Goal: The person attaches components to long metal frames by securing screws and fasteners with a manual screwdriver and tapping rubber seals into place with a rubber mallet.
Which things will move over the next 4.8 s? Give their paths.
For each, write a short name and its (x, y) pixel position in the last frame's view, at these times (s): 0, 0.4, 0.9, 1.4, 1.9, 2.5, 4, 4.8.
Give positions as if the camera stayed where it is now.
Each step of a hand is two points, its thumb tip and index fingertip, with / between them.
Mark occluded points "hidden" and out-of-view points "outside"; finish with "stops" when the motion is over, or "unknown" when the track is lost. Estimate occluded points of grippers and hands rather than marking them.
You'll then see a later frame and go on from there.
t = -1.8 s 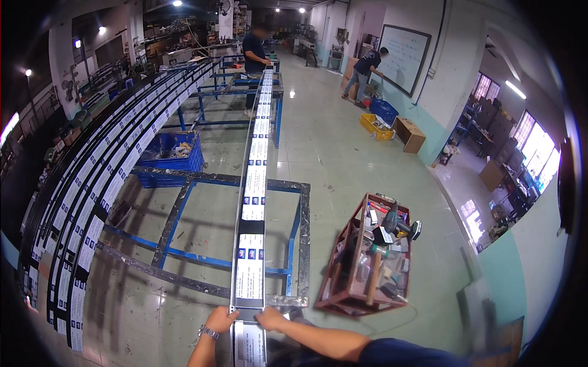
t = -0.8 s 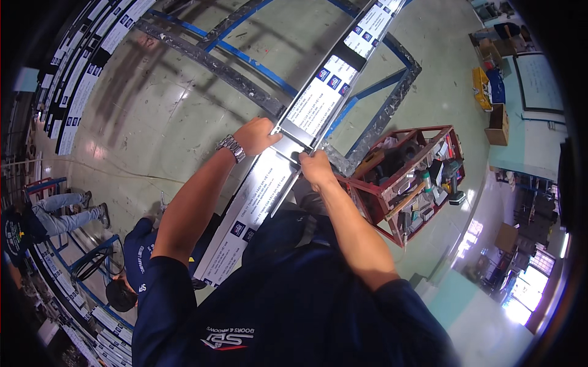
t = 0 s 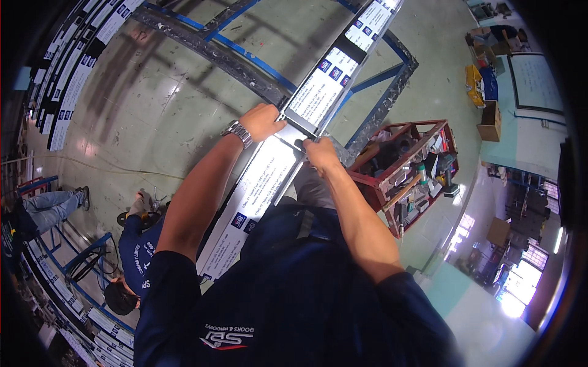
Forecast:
long aluminium profile with printed film: (315, 99) (315, 99) (315, 99) (312, 97) (323, 96) (314, 101) (217, 201) (282, 119)
small metal connector bracket: (293, 134) (294, 134) (292, 133) (297, 132) (295, 133) (306, 121) (298, 129) (290, 132)
left hand: (286, 123)/(268, 124) (283, 125)/(268, 124) (283, 123)/(268, 120) (302, 112)/(279, 119) (297, 106)/(280, 107) (201, 288)/(193, 291) (202, 266)/(201, 266) (198, 272)/(197, 271)
right hand: (303, 140)/(307, 149) (304, 142)/(306, 149) (302, 143)/(298, 148) (317, 117)/(316, 122) (318, 119)/(317, 118) (321, 105)/(321, 116) (298, 130)/(306, 114) (293, 143)/(300, 119)

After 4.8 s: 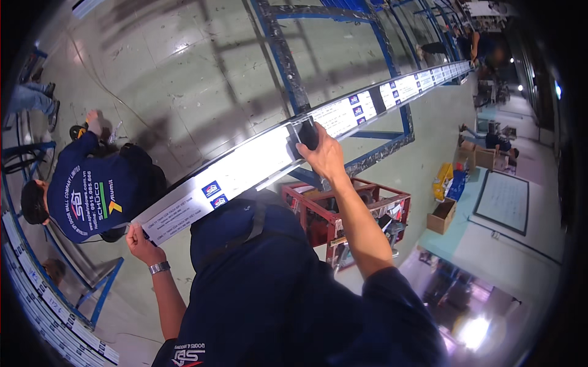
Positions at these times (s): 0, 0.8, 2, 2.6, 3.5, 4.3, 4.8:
long aluminium profile with printed film: (335, 117) (312, 112) (344, 121) (339, 120) (328, 132) (263, 154) (249, 161)
left hand: (135, 226)/(134, 225) (113, 225)/(107, 227) (313, 124)/(305, 112) (325, 115)/(309, 107) (143, 232)/(130, 227) (144, 224)/(142, 222) (141, 225)/(140, 224)
right hand: (301, 145)/(316, 130) (347, 142)/(355, 139) (322, 142)/(320, 145) (331, 137)/(325, 142) (268, 162)/(270, 141) (271, 154)/(273, 134) (273, 154)/(280, 135)

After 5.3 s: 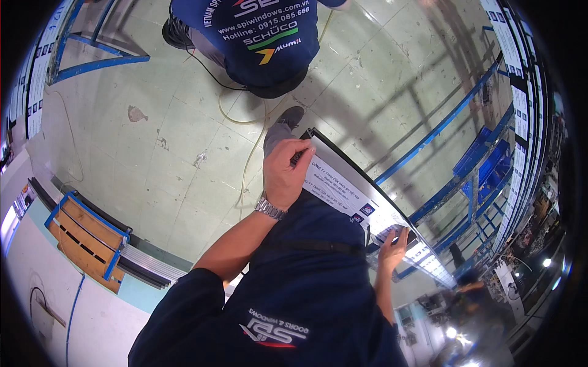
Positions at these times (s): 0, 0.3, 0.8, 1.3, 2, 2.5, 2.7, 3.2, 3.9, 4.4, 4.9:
left hand: (311, 150)/(306, 143) (310, 148)/(306, 142) (295, 140)/(293, 134) (286, 126)/(283, 117) (287, 122)/(284, 115) (299, 130)/(295, 122) (303, 140)/(300, 132) (304, 146)/(301, 137) (309, 146)/(307, 140) (312, 148)/(302, 137) (293, 143)/(290, 138)

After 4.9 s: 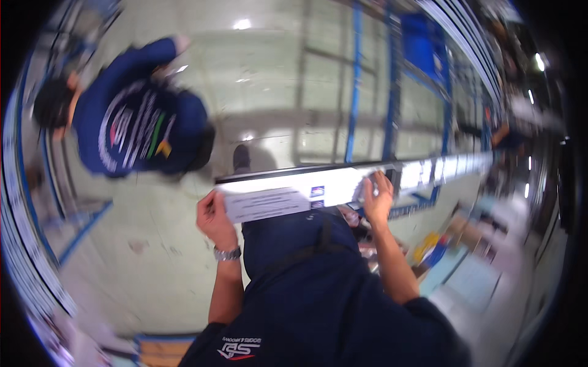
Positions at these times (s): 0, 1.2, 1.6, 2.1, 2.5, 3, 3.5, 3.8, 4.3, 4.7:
short hollow aluminium offcut: hidden (367, 277) (373, 262) (418, 254) (430, 239) (420, 228) (413, 217) (411, 218) (415, 203) (414, 190)
left hand: (218, 195)/(215, 193) (305, 218)/(298, 222) (355, 244)/(353, 245) (419, 257)/(422, 241) (430, 240)/(434, 225) (426, 230)/(430, 215) (413, 222)/(413, 207) (413, 221)/(410, 207) (413, 205)/(410, 192) (405, 170)/(403, 162)
right hand: (368, 182)/(377, 173) (369, 276)/(371, 276) (369, 263)/(378, 264) (417, 269)/(415, 243) (431, 257)/(430, 225) (419, 233)/(415, 218) (405, 230)/(419, 211) (405, 225)/(414, 210) (411, 211)/(423, 198) (411, 195)/(421, 186)

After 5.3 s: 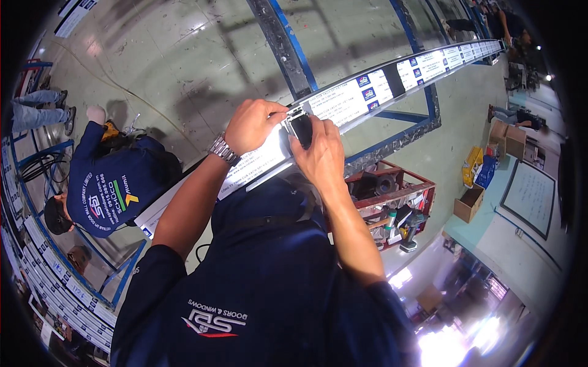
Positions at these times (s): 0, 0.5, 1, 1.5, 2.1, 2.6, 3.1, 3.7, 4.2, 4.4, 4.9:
short hollow aluminium offcut: (300, 128) (299, 126) (299, 126) (299, 127) (299, 126) (302, 131) (311, 143) stops
left hand: (283, 116)/(284, 112) (284, 114)/(283, 112) (281, 116)/(283, 114) (283, 117)/(284, 111) (282, 116)/(284, 113) (294, 120)/(287, 109) (291, 141)/(322, 127) (293, 133)/(310, 128) stops
right hand: (296, 139)/(314, 116) (295, 137)/(313, 116) (295, 139)/(314, 116) (297, 140)/(313, 109) (296, 139)/(313, 115) (325, 135)/(329, 132) (307, 152)/(317, 137) (301, 160)/(321, 141) stops

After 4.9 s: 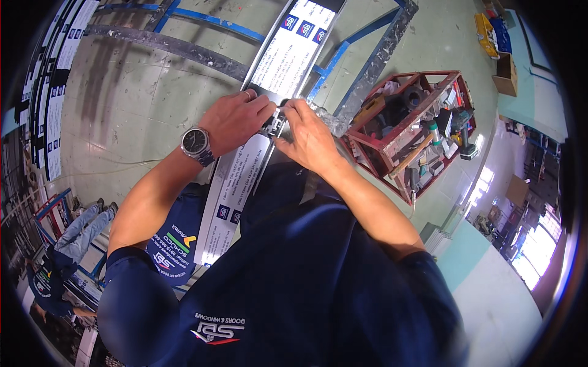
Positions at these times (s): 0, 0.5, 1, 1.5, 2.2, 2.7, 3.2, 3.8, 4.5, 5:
short hollow aluminium offcut: (274, 122) (271, 119) (259, 116) (261, 116) (260, 111) (257, 113) (259, 113) (264, 112) (264, 109) (271, 111)
left hand: (255, 125)/(266, 109) (262, 125)/(272, 101) (243, 115)/(237, 104) (246, 113)/(238, 105) (247, 110)/(240, 100) (260, 123)/(243, 104) (254, 112)/(245, 104) (248, 106)/(239, 105) (266, 121)/(228, 85) (273, 127)/(244, 73)
right hand: (278, 139)/(284, 111) (276, 123)/(280, 105) (274, 118)/(280, 111) (276, 119)/(283, 112) (275, 116)/(282, 113) (275, 120)/(278, 113) (273, 119)/(277, 113) (276, 119)/(283, 110) (296, 108)/(279, 109) (296, 107)/(282, 112)

